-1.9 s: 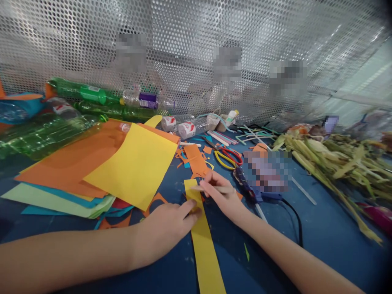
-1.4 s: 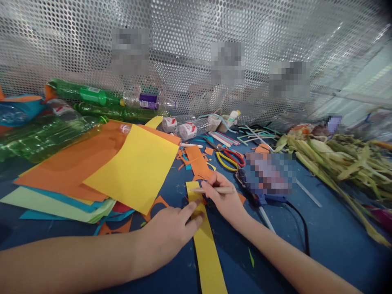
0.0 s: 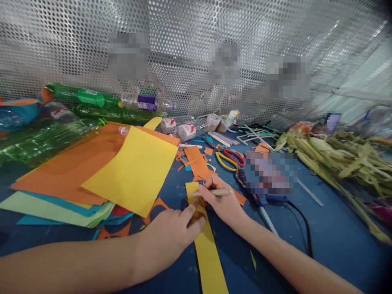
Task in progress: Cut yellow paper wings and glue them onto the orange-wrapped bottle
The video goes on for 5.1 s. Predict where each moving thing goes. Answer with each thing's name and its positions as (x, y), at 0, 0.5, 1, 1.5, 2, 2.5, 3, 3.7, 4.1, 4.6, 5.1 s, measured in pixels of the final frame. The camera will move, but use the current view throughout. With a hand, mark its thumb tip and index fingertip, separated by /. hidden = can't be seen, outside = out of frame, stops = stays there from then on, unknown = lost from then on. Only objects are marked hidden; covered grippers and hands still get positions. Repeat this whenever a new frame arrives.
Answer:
beige pen: (211, 193) (211, 191) (214, 190) (218, 191) (221, 192) (222, 194) (232, 187) (212, 195) (210, 195) (224, 190) (222, 191)
right hand: (199, 185)/(209, 192) (200, 184)/(208, 190) (203, 183)/(212, 190) (208, 183)/(218, 192) (212, 184)/(221, 192) (215, 186)/(222, 193) (222, 176)/(225, 185) (200, 189)/(209, 194) (200, 191)/(208, 195) (212, 178)/(223, 190) (211, 181)/(222, 190)

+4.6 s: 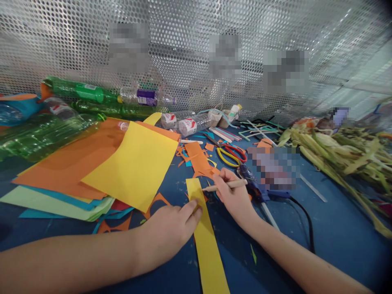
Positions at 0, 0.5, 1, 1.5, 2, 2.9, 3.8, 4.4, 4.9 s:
beige pen: (224, 185) (223, 186) (228, 183) (213, 192) (225, 186) (233, 181) (221, 195) (206, 197) (211, 199)
left hand: (183, 225)/(200, 211) (182, 225)/(200, 212) (184, 224)/(200, 211) (184, 226)/(199, 212) (181, 226)/(199, 212) (180, 219)/(202, 211) (186, 198)/(196, 173) (187, 199)/(184, 197) (186, 205)/(190, 193)
right hand: (213, 173)/(224, 185) (211, 176)/(223, 186) (216, 173)/(223, 183) (201, 187)/(210, 191) (215, 179)/(225, 188) (224, 172)/(230, 181) (217, 182)/(225, 191) (204, 188)/(211, 196) (206, 188)/(212, 198)

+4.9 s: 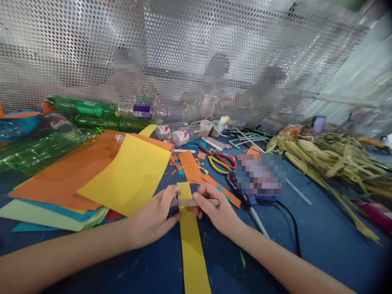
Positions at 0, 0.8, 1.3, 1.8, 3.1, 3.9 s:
yellow paper strip: (191, 239) (191, 239) (190, 240) (182, 232) (168, 190) (170, 192)
beige pen: (196, 203) (200, 197) (205, 172) (204, 176) stops
scissors with yellow and red handles: (219, 160) (219, 160) (219, 160) (218, 159) (198, 185) hidden
left hand: (178, 212)/(181, 199) (184, 214)/(184, 188) (189, 209)/(181, 184) (178, 192)/(178, 169) (175, 153)/(170, 168) (170, 150)/(167, 163)
right hand: (194, 194)/(200, 203) (201, 183)/(202, 192) (201, 182)/(203, 171) (213, 154)/(213, 150) (194, 184)/(182, 195) unknown

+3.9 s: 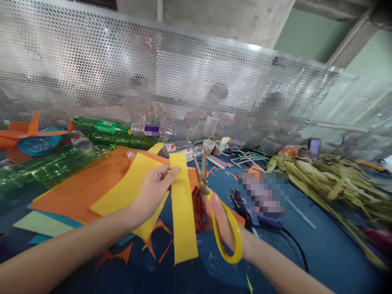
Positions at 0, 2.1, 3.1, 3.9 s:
yellow paper strip: (182, 207) (173, 207) (182, 208) (183, 213)
left hand: (181, 170)/(177, 181) (179, 171)/(180, 180) (186, 178)/(187, 179) (186, 178)/(184, 181)

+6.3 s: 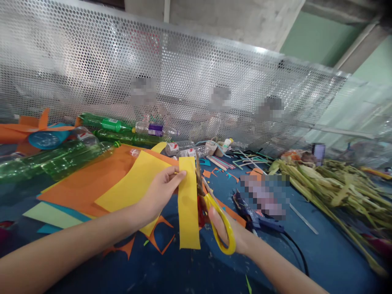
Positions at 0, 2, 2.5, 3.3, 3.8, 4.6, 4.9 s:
yellow paper strip: (188, 203) (188, 205) (186, 204) (174, 195) (170, 193) (168, 182) (172, 167)
left hand: (189, 172)/(188, 180) (192, 176)/(188, 183) (190, 175)/(189, 181) (184, 168)/(184, 175) (183, 167)/(182, 174) (199, 189)/(196, 196) (182, 171)/(186, 185)
right hand: (205, 206)/(188, 209) (204, 204)/(197, 216) (204, 203)/(204, 220) (205, 199)/(205, 214) (203, 198)/(206, 212) (208, 200)/(204, 212) (209, 206)/(201, 216)

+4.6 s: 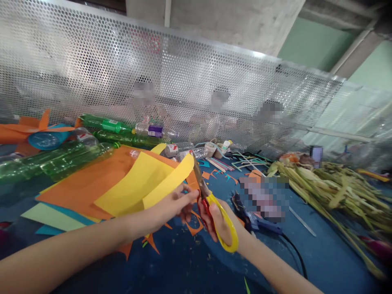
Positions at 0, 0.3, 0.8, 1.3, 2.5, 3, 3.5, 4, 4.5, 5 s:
yellow paper strip: (168, 183) (172, 168) (161, 174) (161, 181) (164, 178) (163, 173) (167, 167) (166, 165) (165, 163) (164, 160)
scissors with yellow and red handles: (208, 197) (206, 201) (201, 209) (201, 211) (203, 210) (203, 208) (201, 207) stops
left hand: (198, 190)/(195, 197) (181, 173)/(185, 186) (183, 176)/(180, 195) (187, 181)/(182, 205) (186, 182)/(181, 201) (184, 178)/(179, 196) (182, 174)/(179, 189) (181, 173)/(177, 188) (179, 168)/(179, 178) (180, 165)/(180, 166)
right hand: (207, 201)/(203, 214) (208, 207)/(200, 217) (201, 219)/(190, 221) (201, 222)/(189, 217) (200, 217)/(188, 220) (202, 214)/(194, 222) (199, 213)/(196, 221) (198, 212)/(198, 221) stops

